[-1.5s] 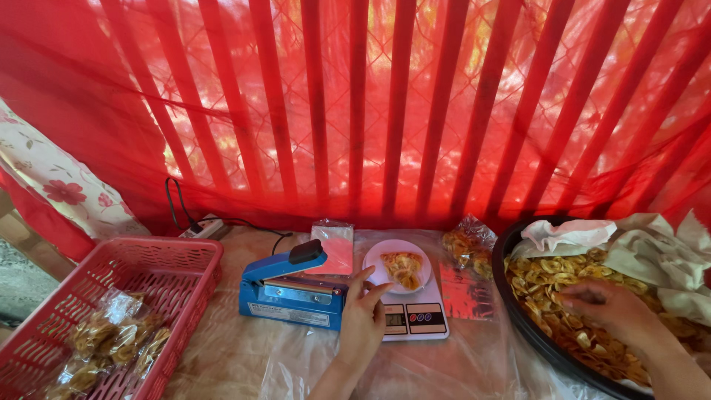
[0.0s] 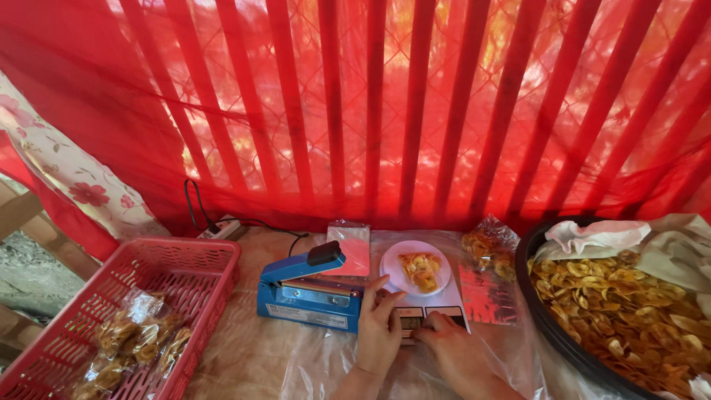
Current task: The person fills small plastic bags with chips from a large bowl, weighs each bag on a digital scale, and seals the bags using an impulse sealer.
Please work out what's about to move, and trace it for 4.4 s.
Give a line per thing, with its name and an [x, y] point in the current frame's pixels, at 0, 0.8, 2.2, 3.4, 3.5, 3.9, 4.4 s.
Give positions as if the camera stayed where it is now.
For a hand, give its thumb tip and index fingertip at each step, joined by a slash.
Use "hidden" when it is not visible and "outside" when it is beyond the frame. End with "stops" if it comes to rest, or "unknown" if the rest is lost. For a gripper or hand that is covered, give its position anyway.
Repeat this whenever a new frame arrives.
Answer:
small clear bag of chips: [421, 271] [421, 271] [421, 271] [430, 272] [434, 274] [426, 290] [429, 274]
small yellow chip: hidden hidden hidden hidden hidden [445, 258] [564, 260]
left hand: [391, 310]/[402, 292] [394, 313]/[403, 298] [382, 305]/[379, 297] [428, 275]/[431, 261] [426, 272]/[434, 261] [431, 268]/[436, 264] [431, 259]/[443, 254]
right hand: [428, 348]/[416, 337] [508, 312]/[507, 299] [577, 307]/[581, 298] [457, 295]/[456, 286] [455, 280]/[459, 271] [455, 262]/[452, 248] [538, 249]/[542, 233]

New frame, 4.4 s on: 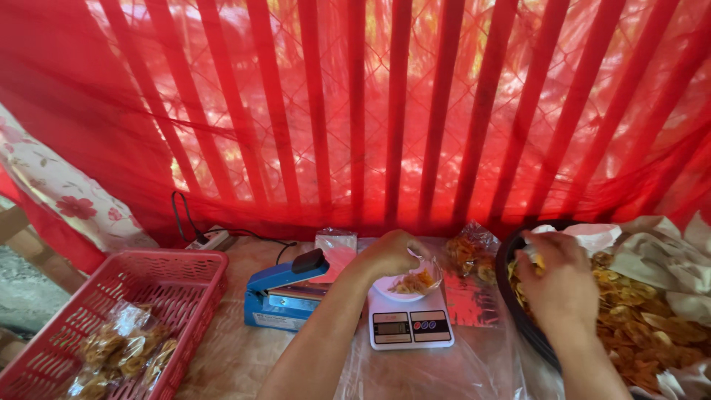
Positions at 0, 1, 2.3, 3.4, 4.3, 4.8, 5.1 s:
small clear bag of chips: [413, 280] [416, 259] [405, 277] [405, 281] [405, 279] [418, 299] [423, 285]
left hand: [416, 265]/[427, 259] [389, 267]/[391, 266] [383, 319]/[397, 309] [384, 314]/[399, 290] [395, 319]/[399, 302] [400, 279]/[394, 272] [409, 273]/[405, 255]
right hand: [513, 252]/[517, 237] [441, 272]/[437, 264] [435, 315]/[425, 299] [537, 309]/[541, 298] [437, 322]/[417, 292] [432, 277]/[442, 272] [440, 264]/[438, 255]

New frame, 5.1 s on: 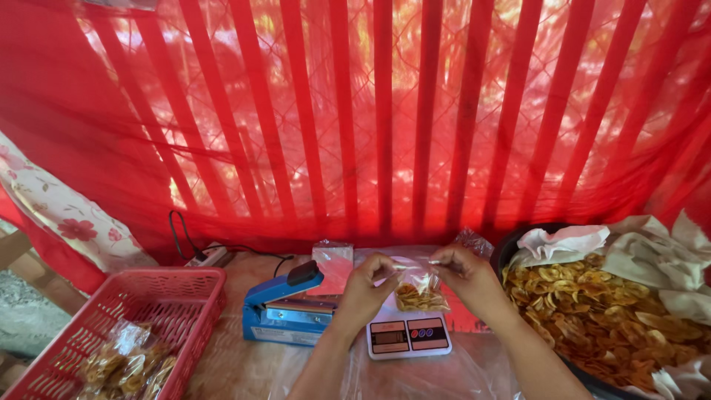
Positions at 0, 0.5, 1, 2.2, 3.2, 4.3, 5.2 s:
small clear bag of chips: [418, 290] [409, 293] [412, 298] [403, 299] [400, 300] [412, 299] [400, 299]
left hand: [403, 278]/[398, 260] [392, 282]/[400, 282] [395, 282]/[400, 285] [384, 278]/[390, 279] [376, 277]/[380, 277] [394, 282]/[401, 286] [386, 280]/[390, 275]
right hand: [434, 268]/[431, 259] [422, 283]/[419, 276] [441, 278]/[435, 280] [423, 289]/[421, 287] [425, 289]/[423, 290] [460, 269]/[453, 268] [423, 297]/[417, 296]

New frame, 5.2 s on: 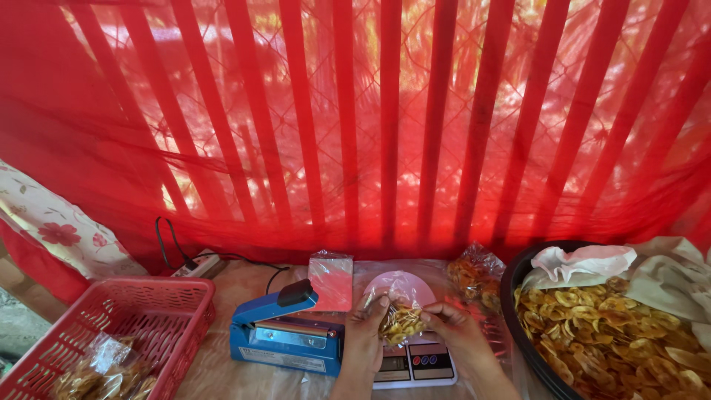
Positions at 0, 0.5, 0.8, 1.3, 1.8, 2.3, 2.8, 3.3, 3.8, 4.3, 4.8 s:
small clear bag of chips: [401, 318] [407, 323] [418, 337] [417, 333] [421, 320] [378, 288] [297, 318] [296, 320] [299, 317] [295, 319] [302, 315]
left hand: [386, 298]/[391, 292] [392, 301]/[395, 293] [413, 318]/[419, 313] [399, 305]/[413, 307] [387, 290]/[404, 296] [289, 343]/[309, 333] [265, 343]/[282, 336] [284, 332]/[263, 325] [282, 337]/[277, 329] [265, 322]/[252, 323] [261, 337]/[252, 330]
right hand: [426, 316]/[420, 314] [434, 306]/[429, 304] [438, 303]/[433, 300] [438, 302]/[430, 299] [451, 296]/[445, 294] [376, 267]/[373, 265] [305, 335]/[286, 324] [317, 345]/[299, 342] [323, 342]/[302, 332] [328, 346]/[307, 339] [325, 346]/[304, 340]

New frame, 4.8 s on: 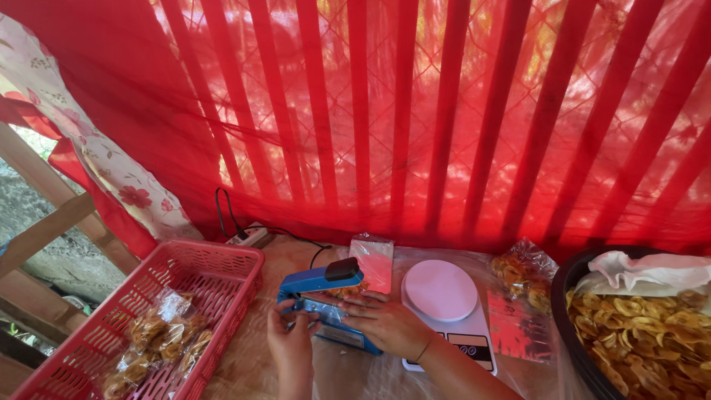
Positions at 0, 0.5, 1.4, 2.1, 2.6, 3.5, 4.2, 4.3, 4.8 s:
left hand: [303, 312]/[295, 304] [310, 311]/[313, 302] [332, 311]/[338, 304] [326, 315]/[327, 307] [318, 311]/[320, 302] [330, 316]/[315, 304] [328, 316]/[315, 300] [330, 316]/[315, 300] [332, 316]/[308, 301]
right hand: [363, 328]/[344, 319] [364, 328]/[345, 320] [368, 332]/[353, 324] [368, 333]/[342, 301] [362, 329]/[345, 317] [380, 324]/[359, 300] [378, 328]/[358, 303] stops

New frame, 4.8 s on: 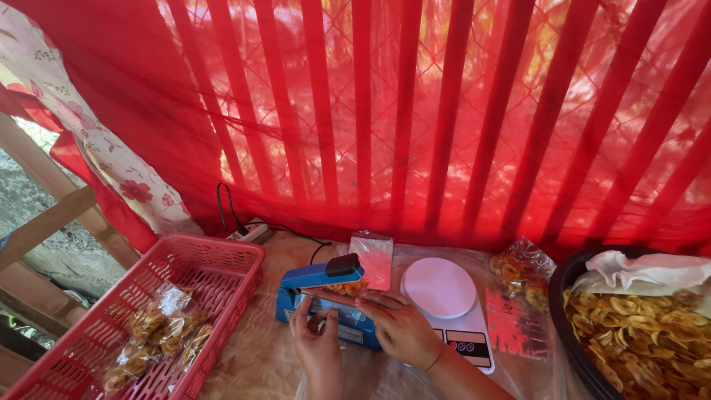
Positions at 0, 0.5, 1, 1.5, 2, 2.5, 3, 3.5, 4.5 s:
small clear bag of chips: [344, 292] [343, 294] [336, 306] [336, 302] [335, 293] [334, 297] [333, 300] [331, 302] [324, 302]
left hand: [333, 312]/[309, 297] [333, 313]/[310, 297] [333, 313]/[309, 298] [331, 312]/[307, 297] [317, 320]/[302, 314] [330, 305]/[341, 315] [328, 310]/[338, 319] [329, 307]/[338, 314] [332, 304]/[341, 312]
right hand: [378, 325]/[357, 300] [376, 269]/[369, 249] [355, 289]/[347, 274] [363, 302]/[355, 285] [367, 301]/[358, 289] [377, 292]/[360, 289] [377, 295]/[360, 292] [368, 299]/[353, 284] [365, 302]/[349, 286]

